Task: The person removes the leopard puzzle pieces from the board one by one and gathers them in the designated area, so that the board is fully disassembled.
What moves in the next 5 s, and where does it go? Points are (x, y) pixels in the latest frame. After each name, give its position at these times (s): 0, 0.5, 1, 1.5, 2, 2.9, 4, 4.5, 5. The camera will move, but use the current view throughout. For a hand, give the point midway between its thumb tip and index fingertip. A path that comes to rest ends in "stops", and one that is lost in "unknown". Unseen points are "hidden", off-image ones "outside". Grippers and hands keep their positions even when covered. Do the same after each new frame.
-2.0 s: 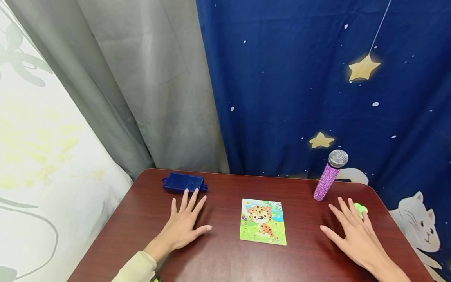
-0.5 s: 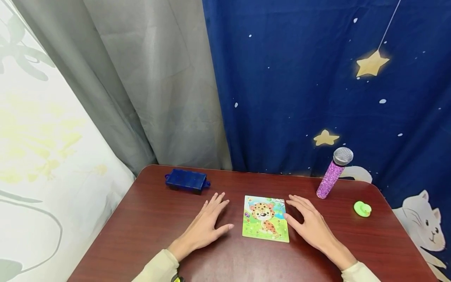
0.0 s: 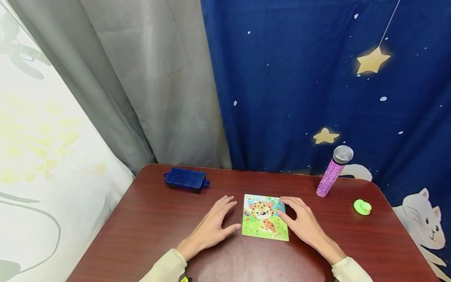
left hand: (235, 214) (240, 220) (243, 223) (243, 225) (244, 223) stops
right hand: (275, 206) (270, 206) (266, 205) (258, 204) (250, 203) stops

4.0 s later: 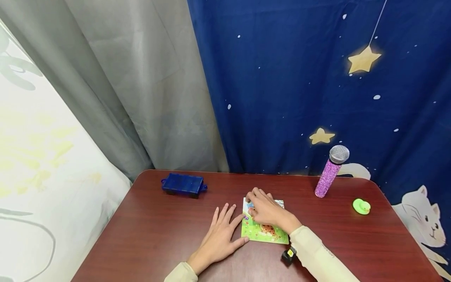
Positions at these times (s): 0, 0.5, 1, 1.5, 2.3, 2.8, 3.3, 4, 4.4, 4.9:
right hand: (244, 208) (246, 209) (246, 207) (247, 206) (247, 202) (254, 202) (253, 202) stops

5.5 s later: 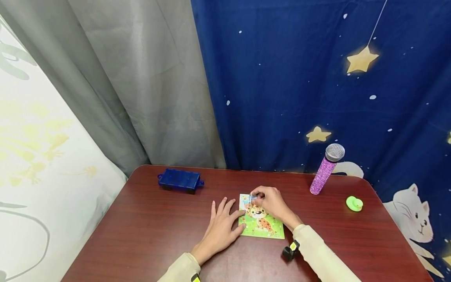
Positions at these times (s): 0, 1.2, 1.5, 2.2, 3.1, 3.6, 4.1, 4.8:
puzzle piece with leopard ear and blue sky: (252, 200) (252, 199) (255, 196) (278, 205) (303, 219) (304, 215) (303, 214) hidden
right hand: (247, 199) (247, 197) (254, 193) (276, 202) (300, 213) (301, 210) (299, 209) (278, 207)

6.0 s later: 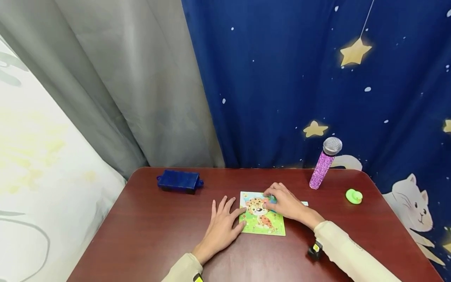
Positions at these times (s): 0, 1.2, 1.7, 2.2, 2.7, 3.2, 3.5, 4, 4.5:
puzzle piece with spotted leopard forehead: (259, 201) (259, 201) (261, 201) (266, 201) (282, 200) (301, 201) (313, 201) (321, 206) (319, 206)
right hand: (260, 202) (261, 203) (261, 204) (264, 206) (282, 205) (301, 204) (312, 206) (322, 209) (320, 208)

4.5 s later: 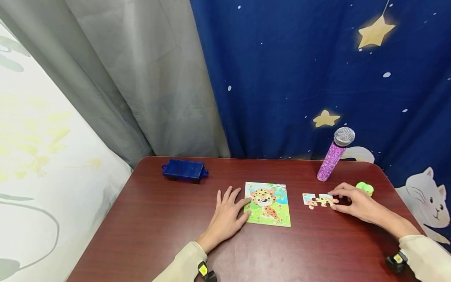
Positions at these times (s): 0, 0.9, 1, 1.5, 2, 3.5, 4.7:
right hand: (328, 202) (308, 194) (303, 194) (282, 193) (271, 195) (271, 193) (273, 192)

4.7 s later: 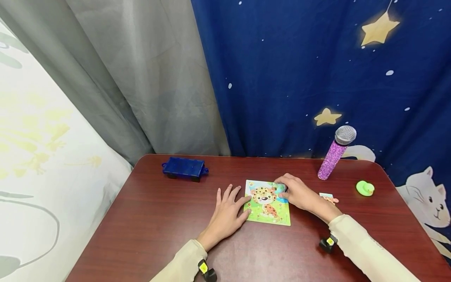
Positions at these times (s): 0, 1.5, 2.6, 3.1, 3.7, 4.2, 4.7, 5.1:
puzzle piece with green leaves and blue sky: (280, 190) (280, 191) (281, 190) (281, 190) (284, 189) (310, 187) (339, 192) (349, 199)
left hand: (247, 205) (256, 206) unknown
right hand: (273, 190) (275, 191) (276, 189) (278, 190) (284, 188) (307, 184) (337, 189) (348, 195)

